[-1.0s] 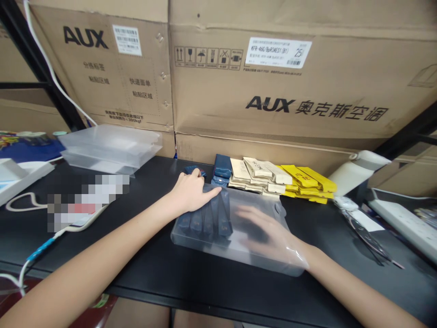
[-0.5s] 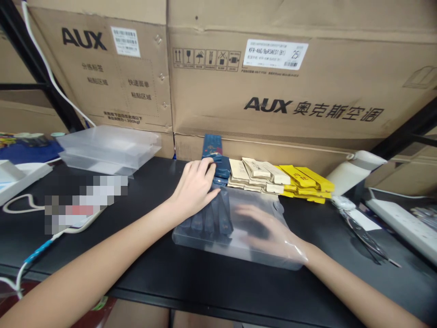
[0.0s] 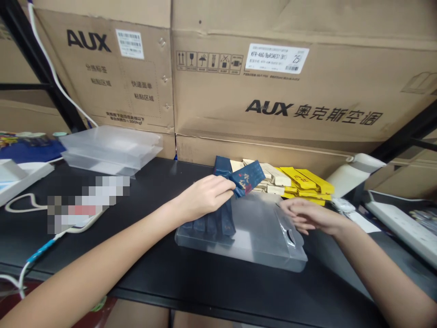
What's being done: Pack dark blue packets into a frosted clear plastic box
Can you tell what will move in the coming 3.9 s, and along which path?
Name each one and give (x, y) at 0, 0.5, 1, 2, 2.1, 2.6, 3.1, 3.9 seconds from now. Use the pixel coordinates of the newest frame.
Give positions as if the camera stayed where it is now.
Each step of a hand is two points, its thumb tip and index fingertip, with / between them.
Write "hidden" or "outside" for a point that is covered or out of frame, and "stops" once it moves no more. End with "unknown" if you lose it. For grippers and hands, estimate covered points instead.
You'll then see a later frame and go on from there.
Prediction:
frosted clear plastic box: (240, 232) (240, 232) (240, 232) (223, 223) stops
dark blue printed packet: (246, 179) (258, 209) (264, 202) (282, 200) (283, 200) (269, 205) (265, 214) (259, 218)
left hand: (231, 194)/(231, 194) (236, 203)/(235, 206) (229, 198)/(239, 185) (217, 187)/(210, 189) stops
right hand: (283, 208)/(293, 216) (266, 207)/(262, 191) (265, 206)/(269, 186) (281, 188)/(284, 190) (280, 190)/(283, 191) (268, 199)/(268, 199) (272, 222)/(269, 216) (265, 224)/(256, 211)

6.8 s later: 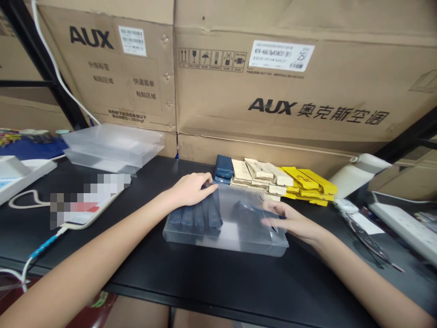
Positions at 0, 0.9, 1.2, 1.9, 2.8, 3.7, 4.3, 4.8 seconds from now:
right hand: (260, 221)/(263, 219) (259, 220)/(262, 217) (259, 221)/(261, 218) (259, 221)/(261, 217) (258, 221)/(259, 215) (258, 221)/(256, 214) stops

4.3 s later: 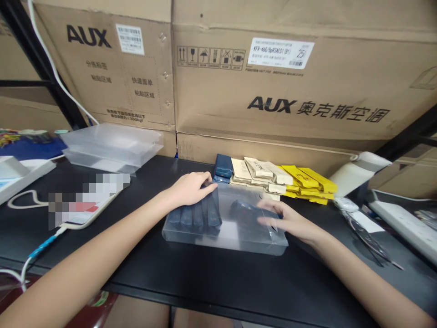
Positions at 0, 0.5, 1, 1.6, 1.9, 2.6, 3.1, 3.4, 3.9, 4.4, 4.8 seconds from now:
right hand: (256, 220)/(254, 213) (256, 219)/(253, 214) (256, 219)/(253, 214) (255, 219)/(253, 213) (255, 219)/(253, 214) (255, 219)/(253, 215) (255, 219)/(252, 215) (255, 219)/(252, 214) (255, 216)/(252, 210) (256, 208)/(251, 203) (257, 208)/(250, 204)

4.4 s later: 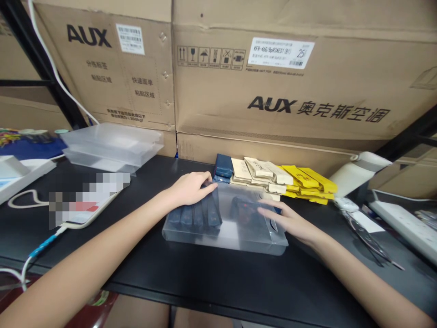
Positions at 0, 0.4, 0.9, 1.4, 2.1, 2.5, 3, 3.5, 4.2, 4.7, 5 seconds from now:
frosted clear plastic box: (225, 220) (225, 220) (225, 221) (225, 221) (225, 220) (225, 220) (226, 221) (229, 226) (231, 234) (233, 229) (233, 229)
dark blue printed packet: (249, 211) (249, 211) (249, 210) (249, 211) (249, 210) (249, 210) (250, 212) (248, 217) (241, 229) (241, 219) (244, 221)
left hand: (217, 185)/(210, 187) (217, 185)/(210, 187) (217, 185)/(210, 187) (217, 185)/(210, 187) (218, 184)/(211, 187) (217, 184)/(210, 187) (217, 180)/(211, 189) (219, 178)/(215, 189) stops
right hand: (256, 208)/(251, 203) (257, 208)/(250, 204) (256, 210)/(250, 202) (256, 210)/(249, 203) (256, 211)/(249, 204) (256, 210)/(250, 203) (258, 212)/(250, 203) (260, 213)/(250, 206) (252, 221)/(239, 212) (254, 210)/(247, 204) (253, 211)/(247, 201)

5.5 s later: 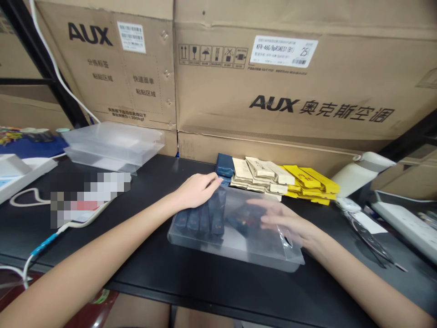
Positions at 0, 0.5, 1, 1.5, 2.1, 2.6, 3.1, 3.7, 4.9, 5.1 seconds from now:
frosted clear plastic box: (234, 229) (234, 229) (234, 229) (236, 230) (248, 248) (236, 230) stops
dark blue printed packet: (246, 220) (246, 222) (245, 226) (245, 228) (232, 237) (232, 216) stops
left hand: (222, 179)/(216, 190) (222, 179)/(215, 190) (222, 179)/(216, 190) (223, 181)/(218, 191) (231, 193)/(230, 198) (222, 185)/(220, 188) (220, 186)/(219, 188) (226, 186)/(230, 168) (224, 184)/(224, 173) (224, 184)/(224, 173)
right hand: (259, 219)/(248, 202) (258, 217)/(248, 206) (254, 208)/(258, 213) (254, 211)/(252, 208) (254, 221)/(237, 212) (257, 204)/(251, 203) (259, 203)/(254, 203) stops

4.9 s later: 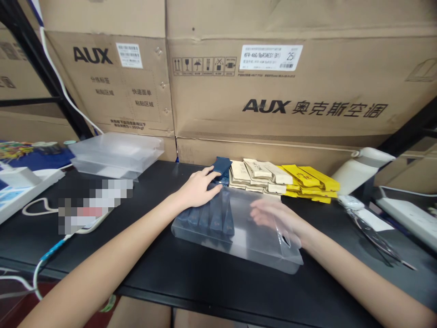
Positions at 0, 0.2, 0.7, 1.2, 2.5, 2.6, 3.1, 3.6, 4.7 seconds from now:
dark blue printed packet: (221, 167) (221, 167) (221, 167) (221, 167) (221, 167) (221, 167) (223, 168) (222, 167) (227, 175)
left hand: (222, 186)/(221, 175) (222, 186)/(222, 175) (222, 187)/(221, 177) (222, 186)/(222, 176) (225, 189)/(224, 176) (224, 188)/(223, 176) (220, 185)/(223, 183) (213, 178)/(220, 184) (222, 184)/(217, 181)

